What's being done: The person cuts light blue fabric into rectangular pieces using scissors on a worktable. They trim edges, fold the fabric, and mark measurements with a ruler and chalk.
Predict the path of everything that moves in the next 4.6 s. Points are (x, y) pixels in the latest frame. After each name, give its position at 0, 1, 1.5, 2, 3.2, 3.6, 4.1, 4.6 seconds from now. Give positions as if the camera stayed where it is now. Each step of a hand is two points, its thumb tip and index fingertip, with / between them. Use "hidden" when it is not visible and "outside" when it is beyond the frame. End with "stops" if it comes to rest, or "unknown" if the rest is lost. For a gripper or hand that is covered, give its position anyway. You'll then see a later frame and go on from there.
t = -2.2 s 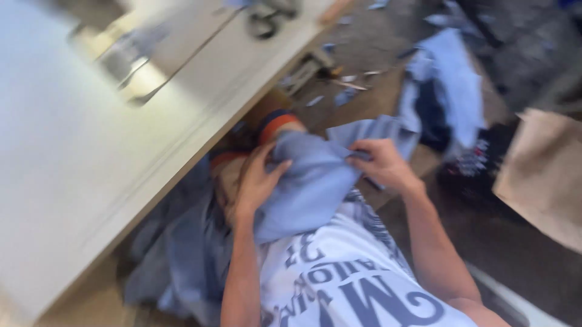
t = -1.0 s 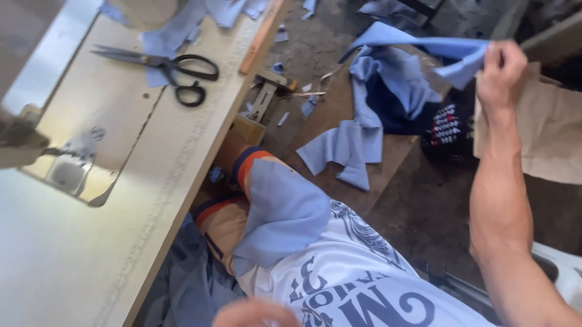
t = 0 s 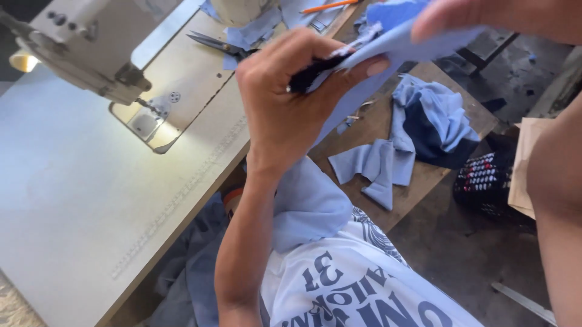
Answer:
light blue and navy fabric panel: (377, 59) (352, 58) (211, 142) (184, 161) stops
left hand: (376, 69)/(351, 61) (294, 114)/(292, 109) (55, 176)/(57, 187) (142, 183)/(123, 174) (149, 211)/(125, 201) (277, 182)/(276, 170) (294, 164)/(294, 155) (301, 152)/(300, 144)

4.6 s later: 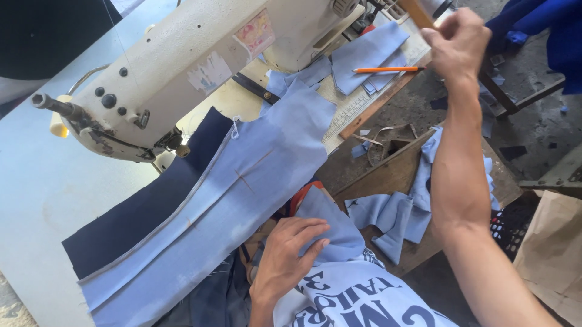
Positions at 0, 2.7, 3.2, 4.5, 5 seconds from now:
yellow-orange ruler: (415, 11) (115, 281) (114, 284) outside (107, 291)
red tailor's chalk: hidden hidden (386, 149) (186, 303) (236, 221)
left hand: (329, 240)/(328, 228) (133, 271)/(122, 258) (134, 272)/(124, 259) (162, 303)/(160, 285) (145, 264)/(135, 254)
right hand: (424, 31)/(439, 32) (404, 140)/(396, 129) (386, 149)/(382, 147) (185, 311)/(185, 318) (226, 226)/(236, 229)

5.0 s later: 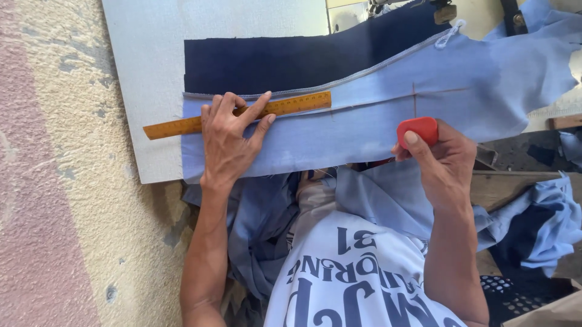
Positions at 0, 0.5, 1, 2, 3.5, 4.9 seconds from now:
yellow-orange ruler: (239, 115) (240, 114) (241, 115) (236, 114) (309, 119) (292, 118)
red tailor's chalk: (417, 132) (413, 135) (370, 119) (321, 112) (332, 202) (315, 199)
left hand: (273, 113)/(271, 96) (272, 113)/(268, 92) (272, 113)/(272, 96) (270, 111)/(270, 96) (266, 102)/(261, 71) (298, 131)/(294, 93)
right hand: (404, 130)/(401, 140) (402, 136)/(397, 133) (361, 117)/(369, 138) (314, 109)/(325, 126) (313, 200)/(305, 202) (296, 197)/(291, 205)

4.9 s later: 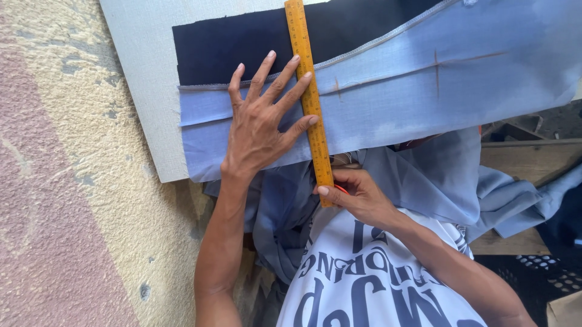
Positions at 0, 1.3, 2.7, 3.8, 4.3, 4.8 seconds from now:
red tailor's chalk: (341, 190) (332, 75) (331, 122) (383, 146) outside hidden
right hand: (320, 189)/(315, 196) (339, 74)/(334, 55) (331, 124)/(328, 107) (402, 142)/(393, 127) (563, 45)/outside outside

